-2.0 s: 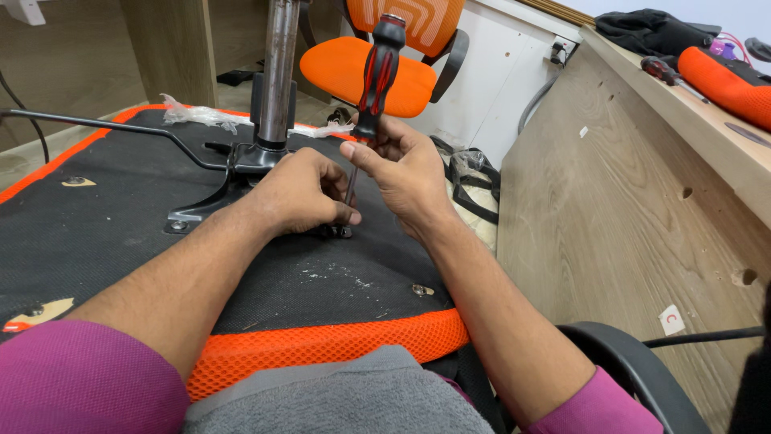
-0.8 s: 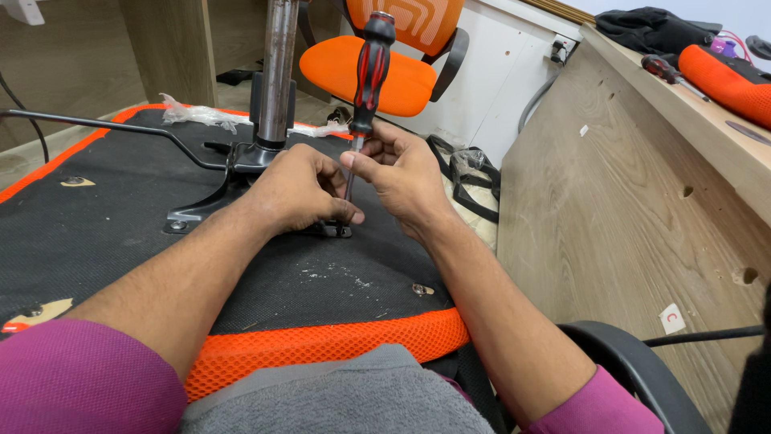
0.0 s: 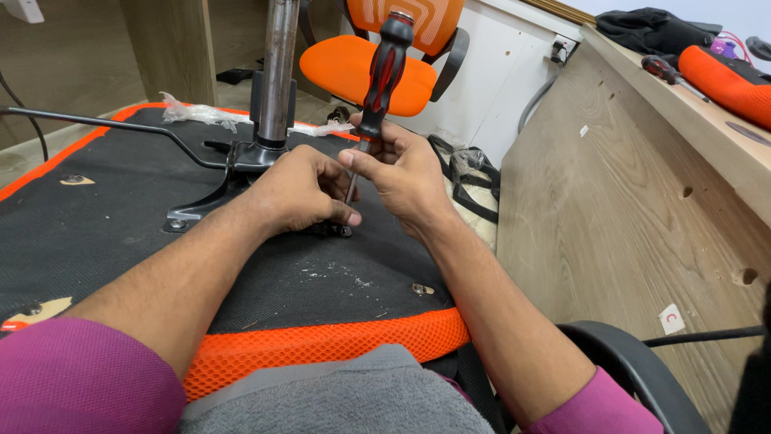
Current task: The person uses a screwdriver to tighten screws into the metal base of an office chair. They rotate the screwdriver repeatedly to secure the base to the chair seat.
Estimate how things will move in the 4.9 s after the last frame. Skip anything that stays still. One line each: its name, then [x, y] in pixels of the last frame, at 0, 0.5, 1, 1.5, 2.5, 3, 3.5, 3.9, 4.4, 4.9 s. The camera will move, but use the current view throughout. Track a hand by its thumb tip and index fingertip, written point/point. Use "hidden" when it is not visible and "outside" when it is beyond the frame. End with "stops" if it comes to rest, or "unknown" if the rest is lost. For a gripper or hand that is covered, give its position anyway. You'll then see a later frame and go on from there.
red and black screwdriver: [372, 117] [369, 115] [364, 114] [362, 115] [360, 114] [334, 127] [368, 115] [378, 117] [374, 117] [368, 115]
left hand: [354, 223]/[347, 206] [352, 222]/[338, 209] [354, 217]/[349, 202] [358, 222]/[336, 210] [355, 219]/[335, 208] [353, 222]/[349, 207] [352, 230]/[345, 219] [344, 225]/[337, 217] stops
right hand: [344, 156]/[351, 125] [337, 159]/[343, 136] [339, 158]/[342, 133] [343, 160]/[345, 137] [338, 159]/[340, 135] [342, 172]/[344, 135] [356, 154]/[366, 130] [358, 153]/[366, 122] [354, 154]/[362, 127] [339, 157]/[356, 128]

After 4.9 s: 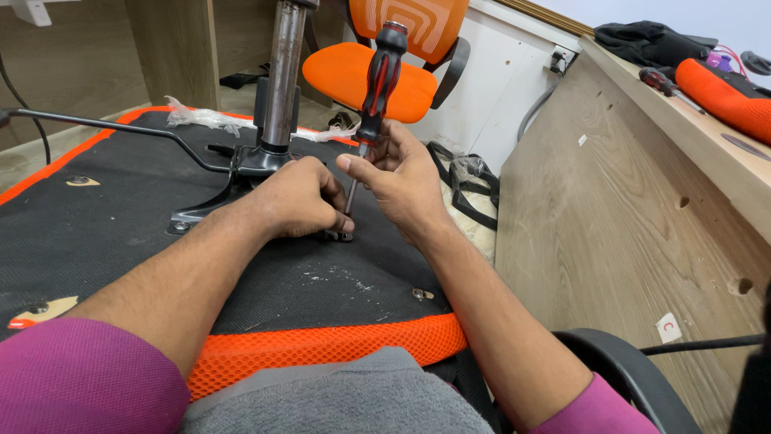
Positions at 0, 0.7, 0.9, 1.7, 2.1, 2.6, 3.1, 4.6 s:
right hand: [342, 163]/[359, 135] [343, 164]/[353, 133] [342, 166]/[347, 135] [350, 161]/[355, 138] [347, 162]/[352, 145] [343, 168]/[355, 150] [344, 164]/[347, 138] [354, 158]/[359, 130]

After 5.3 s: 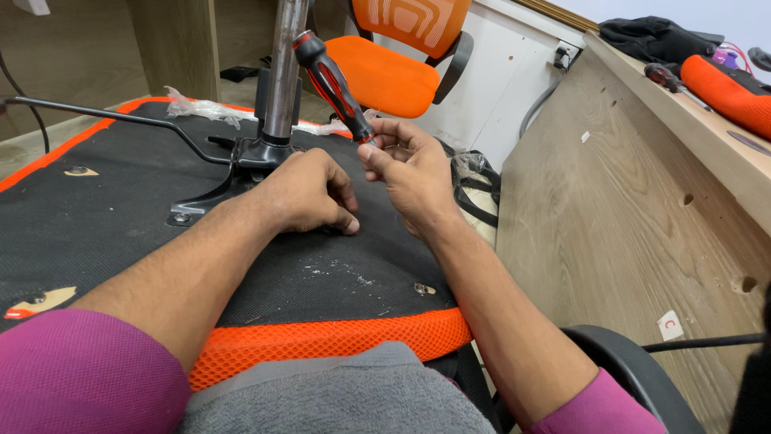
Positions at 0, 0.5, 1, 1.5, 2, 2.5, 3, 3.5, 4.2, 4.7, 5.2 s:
red and black screwdriver: [358, 125] [377, 110] [394, 109] [379, 113] [378, 112] [385, 117] [387, 119] [385, 119] [368, 116] [376, 114] [368, 114]
right hand: [363, 150]/[368, 127] [370, 143]/[373, 108] [372, 137]/[377, 108] [361, 148]/[369, 115] [359, 151]/[374, 117] [361, 150]/[366, 121] [361, 150]/[371, 122] [358, 152]/[368, 124] [349, 155]/[375, 127] [352, 153]/[357, 123] [346, 154]/[366, 128]

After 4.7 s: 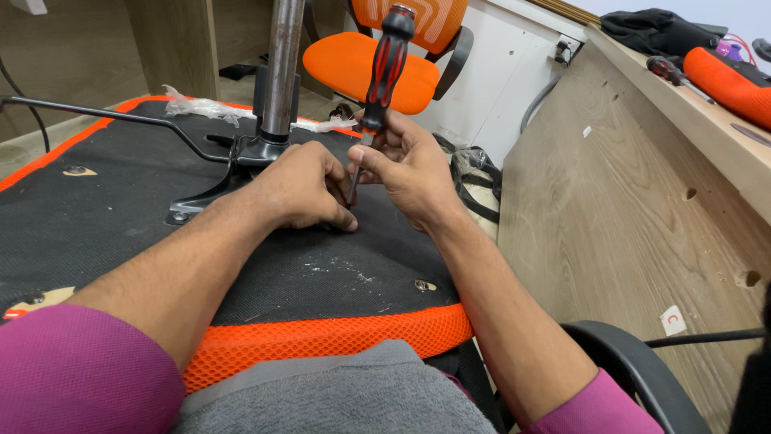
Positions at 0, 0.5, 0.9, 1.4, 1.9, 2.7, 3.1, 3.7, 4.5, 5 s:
red and black screwdriver: [375, 111] [367, 111] [366, 113] [373, 113] [373, 113] [381, 113] [354, 105] [368, 116] stops
left hand: [349, 229]/[342, 208] [348, 230]/[352, 203] [356, 215]/[343, 203] [361, 209]/[352, 197] [358, 205]/[349, 194] [357, 203]/[354, 191] [364, 197]/[351, 192] [357, 195]/[356, 192] [346, 199]/[349, 191] [363, 204]/[354, 195]
right hand: [351, 151]/[356, 120] [345, 151]/[365, 124] [338, 150]/[350, 136] [348, 154]/[357, 132] [351, 152]/[360, 130] [356, 146]/[355, 117] [336, 152]/[354, 134] [349, 140]/[356, 124] [347, 137]/[359, 122] [353, 133]/[377, 125]

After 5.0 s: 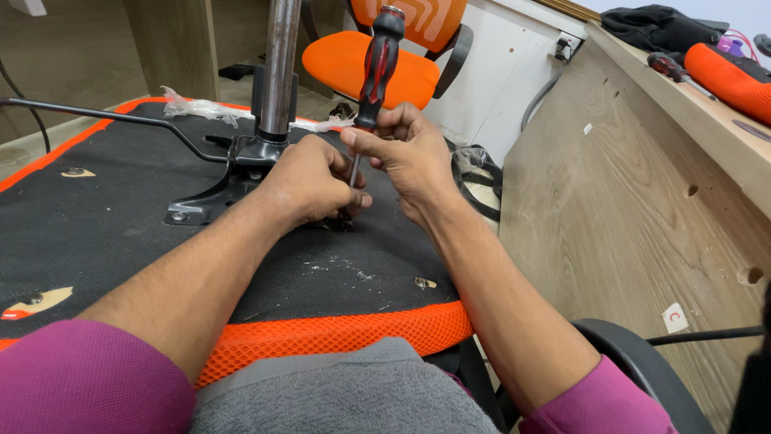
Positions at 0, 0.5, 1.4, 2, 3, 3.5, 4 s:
right hand: [351, 133]/[375, 124] [362, 124]/[363, 102] [343, 131]/[370, 114] [353, 119]/[363, 100] [339, 128]/[382, 107] [361, 123]/[367, 98] [373, 109]/[368, 99]

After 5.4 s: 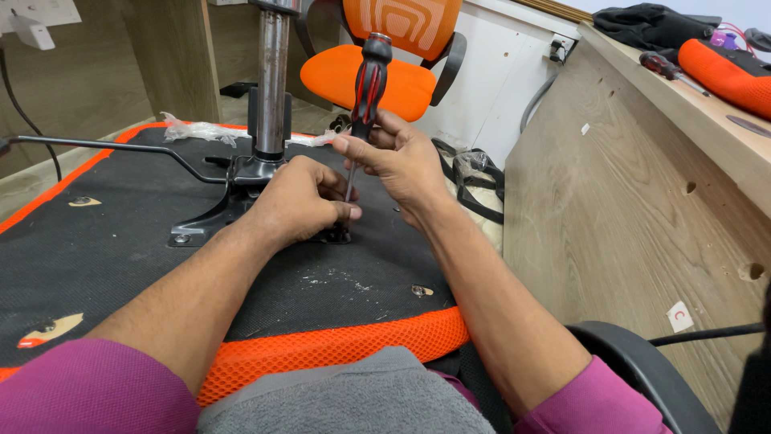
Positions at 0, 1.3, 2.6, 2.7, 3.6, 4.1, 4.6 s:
right hand: [339, 144]/[348, 127] [356, 123]/[350, 114] [329, 148]/[360, 126] [324, 147]/[355, 125] [346, 136]/[355, 119] [341, 148]/[361, 127] [355, 141]/[351, 113]

